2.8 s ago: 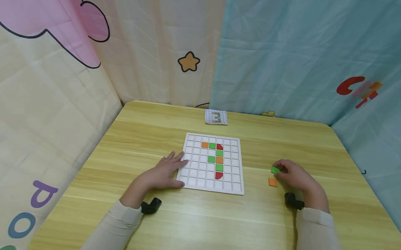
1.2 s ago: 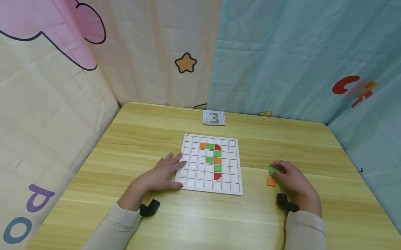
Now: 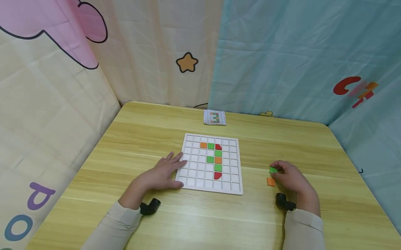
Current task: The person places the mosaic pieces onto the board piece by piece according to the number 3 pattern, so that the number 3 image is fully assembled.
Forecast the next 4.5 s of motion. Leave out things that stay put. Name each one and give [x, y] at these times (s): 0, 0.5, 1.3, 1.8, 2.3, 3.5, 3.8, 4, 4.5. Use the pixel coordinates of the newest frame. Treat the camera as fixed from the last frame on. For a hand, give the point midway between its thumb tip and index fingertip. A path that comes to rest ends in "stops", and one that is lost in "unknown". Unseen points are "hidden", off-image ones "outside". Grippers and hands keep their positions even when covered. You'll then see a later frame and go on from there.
green square mosaic tile: [273, 170] [274, 167] [250, 162] [233, 160] [219, 163] [210, 172] stops
right hand: [271, 172] [272, 168] [247, 163] [230, 162] [216, 165] [205, 176] stops

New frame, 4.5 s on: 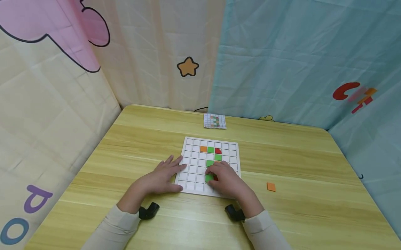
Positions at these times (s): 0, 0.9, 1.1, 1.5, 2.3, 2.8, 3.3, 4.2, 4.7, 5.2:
orange square mosaic tile: [271, 187] [271, 187] [271, 187] [271, 187] [271, 187] [271, 187] [271, 187] [271, 181] [270, 178] [269, 175]
right hand: [205, 181] [205, 181] [205, 181] [207, 178] [228, 174] [251, 170] [266, 177] stops

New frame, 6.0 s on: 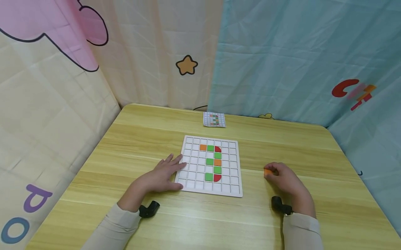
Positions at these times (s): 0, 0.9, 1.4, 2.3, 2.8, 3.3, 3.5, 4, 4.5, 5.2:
orange square mosaic tile: [268, 172] [266, 172] [265, 171] [256, 167] [247, 163] [241, 161] [239, 161] [225, 163] [213, 166] [202, 171]
right hand: [264, 173] [262, 174] [262, 173] [253, 168] [244, 164] [238, 163] [235, 163] [221, 164] [208, 167] [198, 173]

